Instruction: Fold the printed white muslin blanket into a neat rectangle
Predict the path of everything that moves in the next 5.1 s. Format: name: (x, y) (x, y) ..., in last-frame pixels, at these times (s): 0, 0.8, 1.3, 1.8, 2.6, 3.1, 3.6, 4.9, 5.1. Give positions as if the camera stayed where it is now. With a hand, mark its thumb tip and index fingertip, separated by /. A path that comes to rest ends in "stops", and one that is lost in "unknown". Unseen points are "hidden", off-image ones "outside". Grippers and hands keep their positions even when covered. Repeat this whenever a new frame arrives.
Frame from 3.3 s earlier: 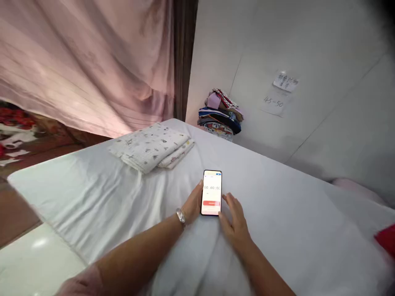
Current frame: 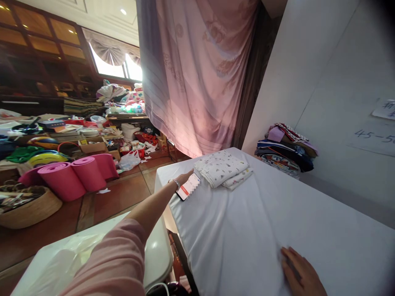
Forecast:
black smartphone: hidden hidden (188, 185) (188, 176) (183, 176) stops
white muslin blanket with small multicolored prints: (221, 165) (221, 165) (221, 165) (221, 165) (219, 165) (230, 158) (314, 295) (312, 288) (311, 292)
right hand: (283, 264)/(281, 250) (284, 264)/(282, 251) (284, 265)/(282, 251) (283, 267)/(281, 252) (280, 265)/(278, 251) (280, 258)/(277, 246) outside (316, 278)/(318, 260) (319, 282)/(314, 260)

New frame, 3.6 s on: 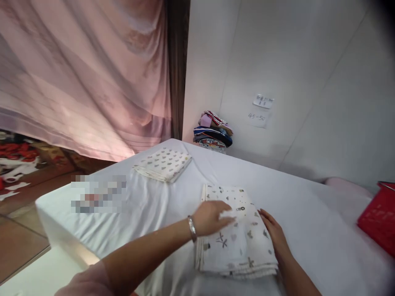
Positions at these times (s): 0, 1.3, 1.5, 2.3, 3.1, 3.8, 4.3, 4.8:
white muslin blanket with small multicolored prints: (235, 230) (233, 227) (233, 230) (252, 228) (257, 227) (256, 225) (251, 214) (249, 211)
left hand: (232, 221)/(234, 213) (220, 213)/(217, 207) (216, 216)/(210, 206) (211, 225)/(211, 211) (210, 239)/(220, 224) (213, 190)/(216, 194) (228, 181)/(227, 177) (219, 209)/(222, 208)
right hand: (262, 215)/(260, 210) (233, 219)/(236, 206) (234, 220)/(234, 207) (350, 267)/(344, 258) (347, 248)/(345, 252) (321, 217)/(316, 208) (284, 205)/(282, 199) (294, 209)/(291, 201)

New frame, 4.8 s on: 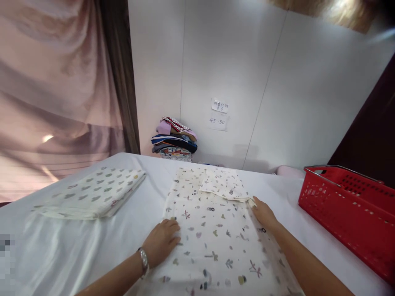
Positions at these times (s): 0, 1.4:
white muslin blanket with small multicolored prints: (213, 226) (181, 234)
left hand: (177, 237)/(181, 234) (64, 250)/(50, 242)
right hand: (255, 207)/(252, 200) (248, 266)/(240, 257)

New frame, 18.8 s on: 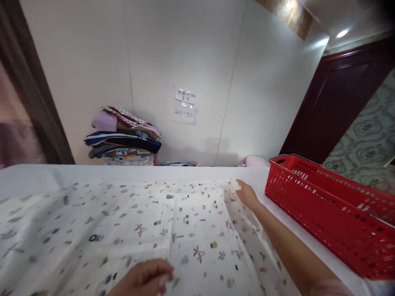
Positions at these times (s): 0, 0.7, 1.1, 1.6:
white muslin blanket with small multicolored prints: (157, 234) outside outside outside
right hand: (237, 191)/(234, 183) outside outside (145, 282)/(148, 286)

